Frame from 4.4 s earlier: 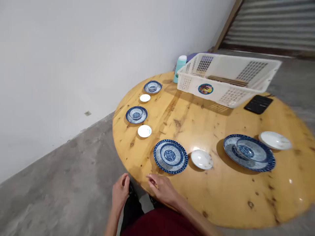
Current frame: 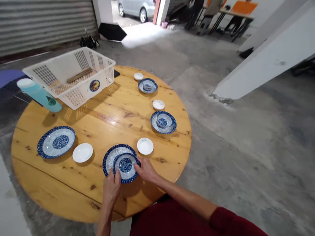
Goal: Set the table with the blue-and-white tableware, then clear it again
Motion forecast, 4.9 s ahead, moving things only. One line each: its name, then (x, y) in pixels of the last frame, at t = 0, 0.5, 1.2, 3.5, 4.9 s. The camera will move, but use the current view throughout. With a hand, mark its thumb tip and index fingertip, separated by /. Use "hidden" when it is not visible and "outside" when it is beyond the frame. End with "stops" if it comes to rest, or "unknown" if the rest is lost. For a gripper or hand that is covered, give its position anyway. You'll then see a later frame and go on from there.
small blue-and-white bowl: (126, 167) (169, 171) (205, 144) (170, 122) (195, 87)
left hand: (117, 169)/(118, 168) (165, 173)/(165, 172) (205, 145)/(200, 146) (169, 121)/(165, 119) unknown
right hand: (136, 164)/(135, 167) (181, 168)/(179, 171) (220, 140)/(215, 143) (179, 117)/(173, 118) (200, 80)/(197, 84)

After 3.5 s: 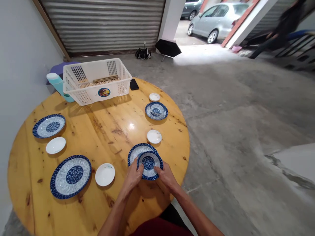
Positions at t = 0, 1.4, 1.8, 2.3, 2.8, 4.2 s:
small blue-and-white bowl: (149, 165) (219, 135) (192, 111) (166, 101) (160, 105) (171, 100)
right hand: (156, 167)/(151, 163) (224, 133)/(219, 135) (198, 108)/(195, 110) (171, 96)/(166, 99) (163, 101)/(159, 102) (175, 97)/(164, 98)

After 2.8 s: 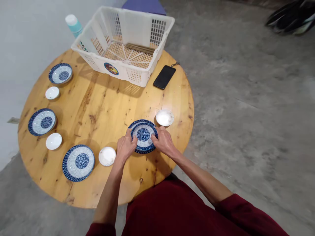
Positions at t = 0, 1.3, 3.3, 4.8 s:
small blue-and-white bowl: (143, 135) (144, 148) (301, 166) outside
left hand: (134, 135)/(133, 131) (141, 150)/(135, 138) outside/(305, 156) outside
right hand: (153, 134)/(152, 130) (155, 151)/(148, 135) unknown

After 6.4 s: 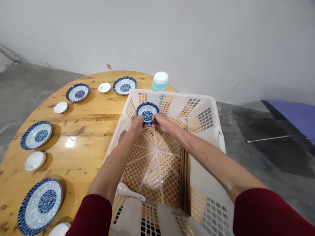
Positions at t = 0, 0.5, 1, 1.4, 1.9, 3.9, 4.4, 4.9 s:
right hand: (151, 120)/(152, 117) (148, 119)/(148, 116) (148, 118)/(151, 120) (178, 184)/(178, 173) outside outside outside outside

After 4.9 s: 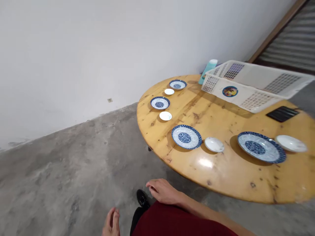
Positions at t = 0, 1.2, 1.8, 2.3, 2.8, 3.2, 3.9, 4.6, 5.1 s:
large blue-and-white plate: (178, 85) (178, 85) (178, 85) (178, 85) (180, 82) (174, 73) (159, 103) (160, 105) (161, 103)
left hand: (115, 212)/(116, 209) (122, 115)/(123, 118) (151, 83)/(151, 86) (168, 79)/(166, 82) (173, 78)/(172, 79) (165, 70)/(164, 71) (155, 92)/(152, 91) (158, 94)/(154, 94) (162, 92)/(159, 93)
right hand: (152, 190)/(146, 189) (134, 119)/(132, 119) (145, 113)/(144, 115) unknown

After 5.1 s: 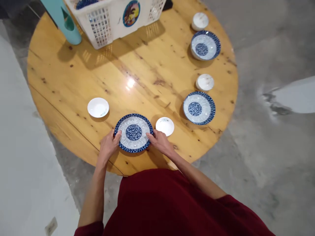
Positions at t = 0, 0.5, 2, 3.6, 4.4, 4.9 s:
large blue-and-white plate: (133, 133) (134, 141) (236, 138) (193, 108) (198, 113) (221, 123)
left hand: (120, 132)/(117, 139) (120, 139)/(118, 147) (233, 136)/(230, 141) (189, 107)/(183, 107) (205, 107)/(194, 108) (236, 117)/(220, 114)
right hand: (147, 133)/(151, 139) (152, 144)/(152, 148) (272, 145)/(261, 148) (215, 103)/(210, 97) (218, 106)/(214, 108) (252, 117)/(237, 116)

